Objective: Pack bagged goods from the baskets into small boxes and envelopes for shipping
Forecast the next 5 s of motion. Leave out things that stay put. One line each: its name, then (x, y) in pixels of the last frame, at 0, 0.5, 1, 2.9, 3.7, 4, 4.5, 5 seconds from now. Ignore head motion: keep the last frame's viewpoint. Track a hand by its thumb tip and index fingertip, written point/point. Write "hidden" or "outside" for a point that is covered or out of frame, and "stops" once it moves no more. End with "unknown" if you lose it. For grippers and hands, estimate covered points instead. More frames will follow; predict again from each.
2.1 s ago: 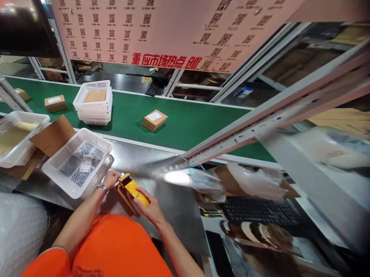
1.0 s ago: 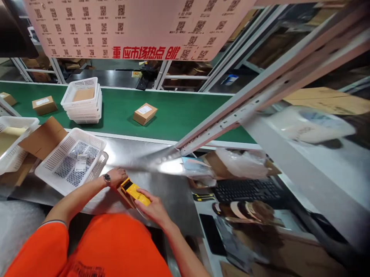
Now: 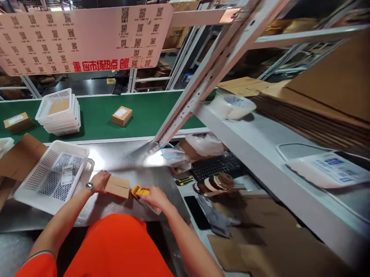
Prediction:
yellow tape dispenser: (143, 195) (158, 182) stops
small cardboard box: (118, 187) (118, 183) (126, 188) (118, 181) (117, 185) stops
white shipping label: (67, 175) (67, 175) (67, 175) (67, 175) (73, 161) (114, 183) (145, 210) (156, 221)
left hand: (106, 193)/(112, 177) (111, 198)/(112, 178) (120, 189)/(117, 184) unknown
right hand: (142, 194)/(140, 188) (129, 184)/(133, 170) (132, 174)/(133, 165) (118, 186)/(123, 183) (135, 197)/(136, 198) (129, 199)/(127, 195) (151, 226)/(152, 233) (174, 250)/(166, 247)

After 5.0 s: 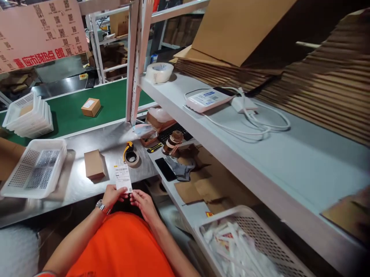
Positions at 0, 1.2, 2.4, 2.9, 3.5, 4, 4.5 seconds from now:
white shipping label: (123, 178) (119, 176) (136, 188) (123, 180) (92, 162) stops
left hand: (129, 187)/(126, 191) (124, 185)/(124, 187) (127, 182)/(127, 182) (116, 182)/(118, 183) (82, 176)/(81, 178) (73, 175)/(72, 177) (68, 174)/(67, 175)
right hand: (132, 191)/(130, 194) (129, 188)/(127, 191) (261, 246)/(245, 246) (120, 176)/(117, 177) (101, 166)/(102, 169) (102, 165)/(107, 165) (96, 161)/(99, 155)

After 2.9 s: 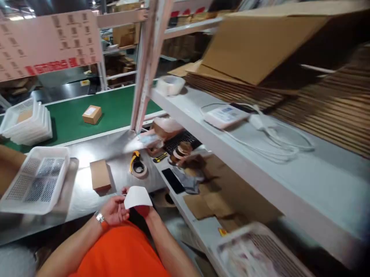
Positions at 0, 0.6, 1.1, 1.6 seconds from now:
white shipping label: (138, 198) (102, 174) stops
left hand: (126, 198)/(130, 199) (87, 190)/(87, 192) (77, 188)/(76, 190) (72, 187)/(71, 188)
right hand: (132, 192)/(127, 192) (107, 178)/(108, 180) (108, 176)/(112, 177) (101, 172)/(104, 165)

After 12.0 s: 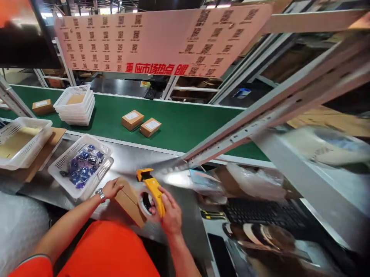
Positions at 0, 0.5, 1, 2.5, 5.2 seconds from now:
yellow tape dispenser: (151, 195) (138, 198) (132, 201) (177, 249) hidden
longer cardboard box: (130, 202) (130, 203) (130, 208) (133, 206) (136, 210)
left hand: (125, 185)/(125, 182) (119, 176)/(119, 175) (123, 179)/(122, 188) (120, 185)/(116, 193) unknown
right hand: (161, 194)/(155, 187) (150, 196)/(144, 191) (142, 201)/(140, 198) (175, 252)/(169, 238) (100, 179)/(104, 164)

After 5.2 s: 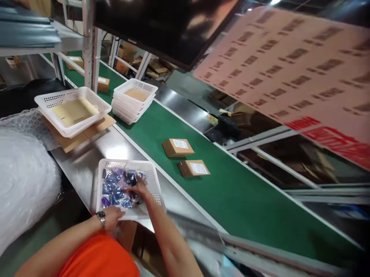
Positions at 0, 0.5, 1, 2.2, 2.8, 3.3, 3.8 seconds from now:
longer cardboard box: (139, 245) (139, 245) (139, 245) (144, 251) (136, 225) stops
handful of small bagged goods: (133, 183) (128, 188) (143, 183) (144, 252) hidden hidden hidden
bunch of purple and blue bagged goods: (114, 190) (114, 190) (114, 190) hidden (119, 177) (122, 171) (119, 171)
right hand: (123, 189)/(132, 175) (125, 193)/(125, 182) (148, 186)/(146, 179) (164, 272)/(159, 252) (123, 198)/(133, 185) (142, 190)/(140, 185) (125, 178)/(130, 171)

